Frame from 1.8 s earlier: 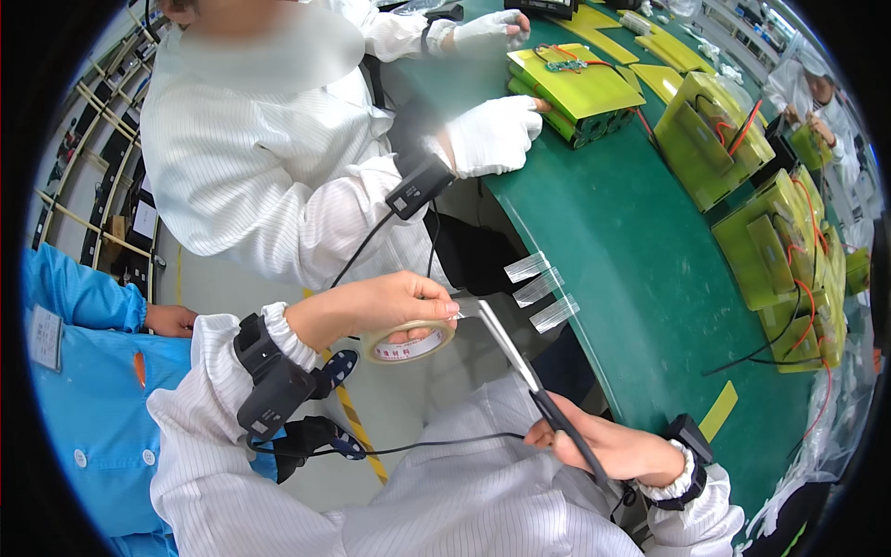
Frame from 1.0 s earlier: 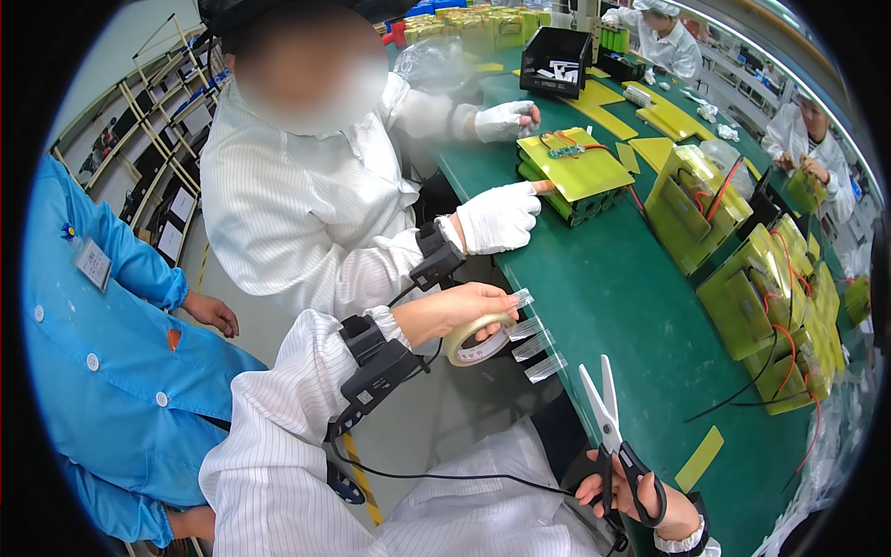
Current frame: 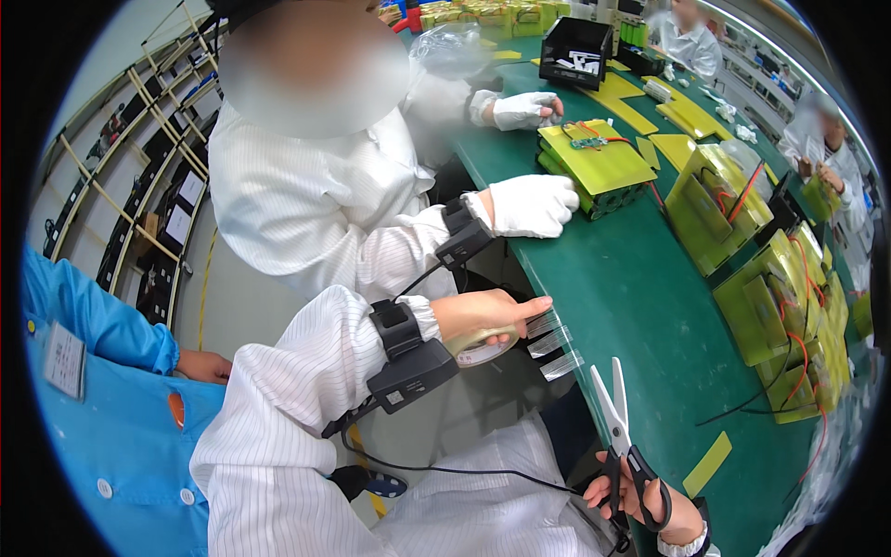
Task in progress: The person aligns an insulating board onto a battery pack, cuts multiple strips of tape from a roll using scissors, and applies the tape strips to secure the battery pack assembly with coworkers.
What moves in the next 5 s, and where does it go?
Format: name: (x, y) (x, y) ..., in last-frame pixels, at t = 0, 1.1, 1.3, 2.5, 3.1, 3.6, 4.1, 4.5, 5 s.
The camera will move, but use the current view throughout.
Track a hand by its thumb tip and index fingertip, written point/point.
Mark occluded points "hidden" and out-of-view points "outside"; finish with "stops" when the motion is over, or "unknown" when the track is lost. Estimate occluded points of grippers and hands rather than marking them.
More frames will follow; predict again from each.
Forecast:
roll of clear tape: (480, 345) (470, 357) (464, 356) (443, 368) (448, 377) (443, 384) (525, 407) (547, 444) (549, 441)
black-handled scissors: hidden (544, 375) (545, 376) (681, 421) (701, 410) (689, 402) (699, 397) stops
left hand: (548, 305)/(517, 342) (506, 323)/(505, 339) (503, 325)/(501, 340) (471, 341)/(471, 349) (473, 352)/(474, 360) (464, 359)/(471, 365) (535, 416)/(552, 406) (566, 456)/(572, 443) (554, 456)/(575, 414)

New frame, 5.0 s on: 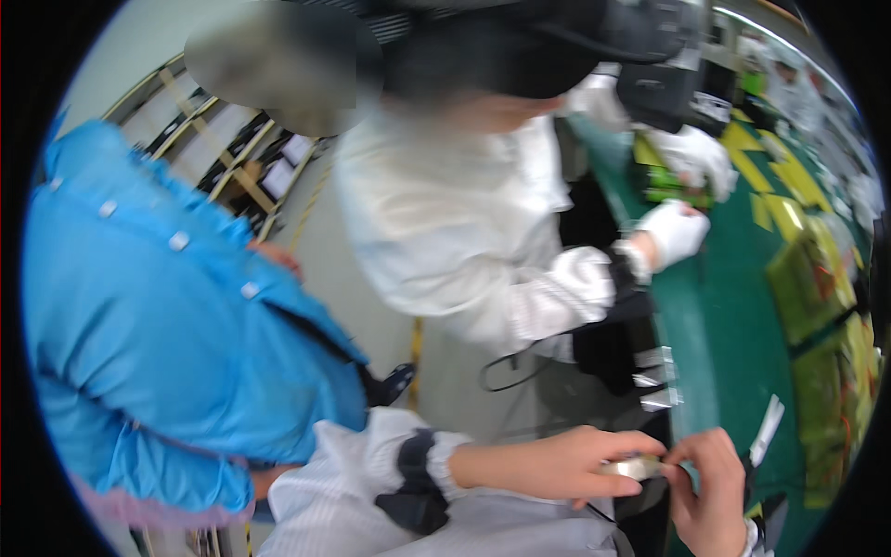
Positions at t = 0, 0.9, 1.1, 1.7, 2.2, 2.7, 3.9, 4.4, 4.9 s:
roll of clear tape: (631, 468) (616, 471) (610, 479) (591, 503) (574, 522) (618, 524) (602, 459) (552, 429) (529, 427)
strip of clear tape: hidden hidden hidden hidden hidden hidden (669, 463) (623, 414) (604, 415)
left hand: (632, 482)/(656, 448) (634, 510)/(638, 480) (624, 520)/(628, 491) (591, 532)/(605, 498) (577, 542)/(599, 515) outside/(647, 523) (649, 466)/(626, 473) (587, 434)/(577, 443) (672, 277)/(657, 276)
right hand: (673, 467)/(677, 459) (656, 482)/(659, 480) (639, 492)/(640, 491) (611, 527)/(608, 529) (616, 541)/(618, 536) outside (699, 462)/(711, 457) (717, 410)/(740, 357) (731, 328)/(736, 309)

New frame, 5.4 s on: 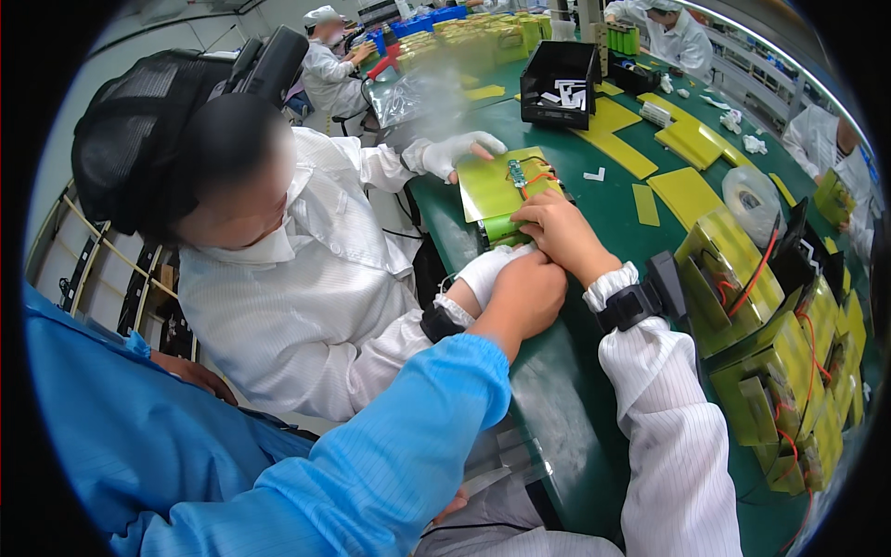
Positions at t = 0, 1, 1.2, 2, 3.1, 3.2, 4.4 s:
roll of clear tape: (443, 487) (424, 477) (427, 479) (495, 411) (587, 366) stops
green battery pack with yellow board and wires: (511, 192) (510, 198) (512, 196) (524, 204) stops
strip of clear tape: (499, 468) (466, 467) (468, 467) hidden hidden hidden hidden
left hand: (543, 292)/(536, 287) (441, 488)/(444, 491) (445, 489)/(448, 490) (530, 450)/(536, 430) (538, 241)/(541, 222) (537, 241)/(539, 223) (561, 220)/(566, 201)
right hand: (526, 229)/(518, 219) (530, 239)/(527, 229) (525, 228)/(523, 215) (567, 238)/(562, 224) (565, 244)/(556, 227) (564, 243)/(556, 226) (571, 259)/(568, 249)

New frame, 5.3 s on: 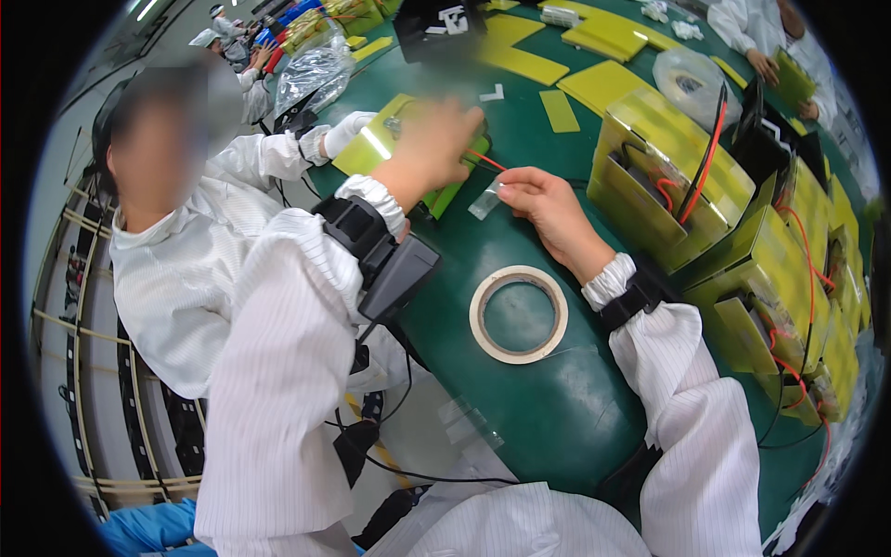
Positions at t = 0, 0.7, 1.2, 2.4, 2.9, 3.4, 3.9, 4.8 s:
green battery pack with yellow board and wires: (411, 156) (429, 168) (429, 163) (420, 162) (418, 164) (418, 165) (412, 168) (420, 153)
left hand: (457, 165)/(474, 121) (458, 153)/(477, 124) (464, 152)/(481, 124) (454, 146)/(471, 120) (454, 147)/(472, 119) (456, 149)/(470, 120) (454, 145)/(470, 118) (450, 134)/(463, 98)
right hand: (504, 184)/(507, 180) (461, 176)/(466, 170) (459, 170)/(470, 166) (459, 169)/(461, 165) (452, 173)/(469, 158) (456, 167)/(477, 144) (446, 163)/(471, 133) (458, 146)/(455, 149)

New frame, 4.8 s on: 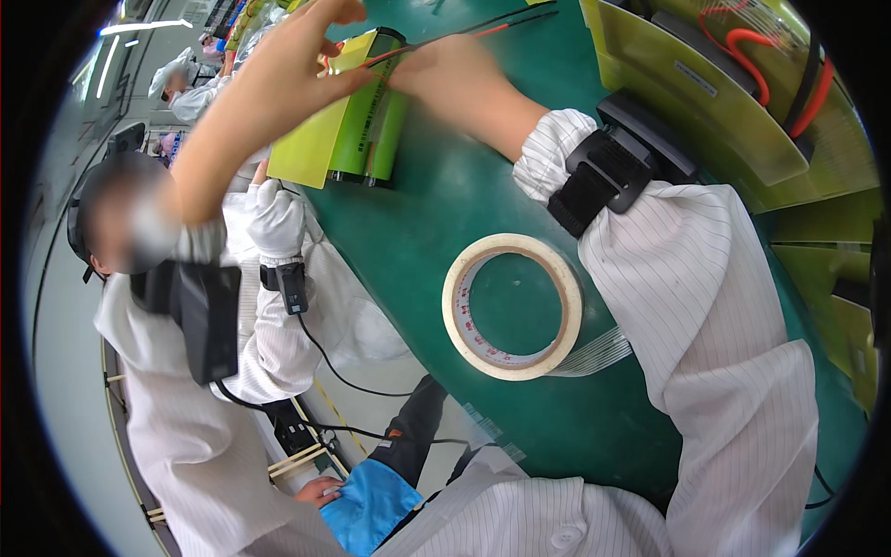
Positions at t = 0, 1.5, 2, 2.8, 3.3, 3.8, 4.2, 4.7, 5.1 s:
green battery pack with yellow board and wires: (343, 111) (336, 103) (344, 98) (361, 81) (388, 78) (388, 74) (396, 78) (414, 59) (398, 45)
left hand: (361, 74)/(360, 23) (375, 89)/(371, 82) (375, 64)/(380, 34) (415, 81)/(374, 48) (401, 84)/(372, 46) (385, 83)/(370, 44) (393, 88)/(379, 47) (432, 72)/(402, 52) (412, 99)/(394, 68)
right hand: (393, 78)/(397, 81) (398, 78)/(398, 80) (420, 63)/(419, 58) (426, 69)/(434, 65) (444, 104)/(424, 73) (463, 110)/(432, 86) (477, 92)/(442, 70) (497, 85)/(459, 76) (540, 55)/(505, 34)

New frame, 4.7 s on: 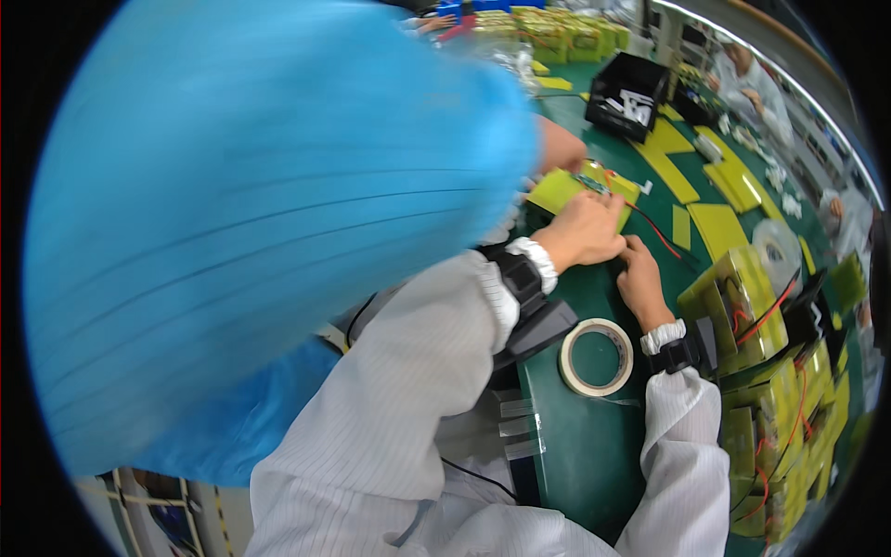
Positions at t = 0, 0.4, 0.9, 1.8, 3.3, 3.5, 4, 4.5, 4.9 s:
roll of clear tape: (596, 358) (596, 358) (598, 346) (464, 392) (481, 386) (492, 384) (472, 390) (467, 385) (442, 387)
black-handled scissors: hidden (617, 539) (617, 539) (617, 539) (624, 482) (609, 488) (496, 471) (506, 442) (492, 450)
strip of clear tape: (622, 401) (622, 401) (622, 392) (516, 373) (535, 366) (540, 365) (522, 367) (531, 352) (524, 354)
left hand: (613, 234)/(607, 204) (607, 248)/(612, 221) (590, 390)/(595, 369) (488, 381)/(487, 381) (509, 371)/(500, 383) (512, 369)/(502, 381) (506, 371)/(497, 381) (501, 365)/(496, 372) (478, 375)/(472, 381)
right hand: (624, 267)/(612, 243) (665, 280)/(660, 252) (635, 400)/(643, 379) (538, 364)/(548, 360) (640, 510)/(672, 465) (631, 508)/(652, 470) (509, 485)/(520, 460) (494, 452)/(518, 437) (476, 458)/(495, 457)

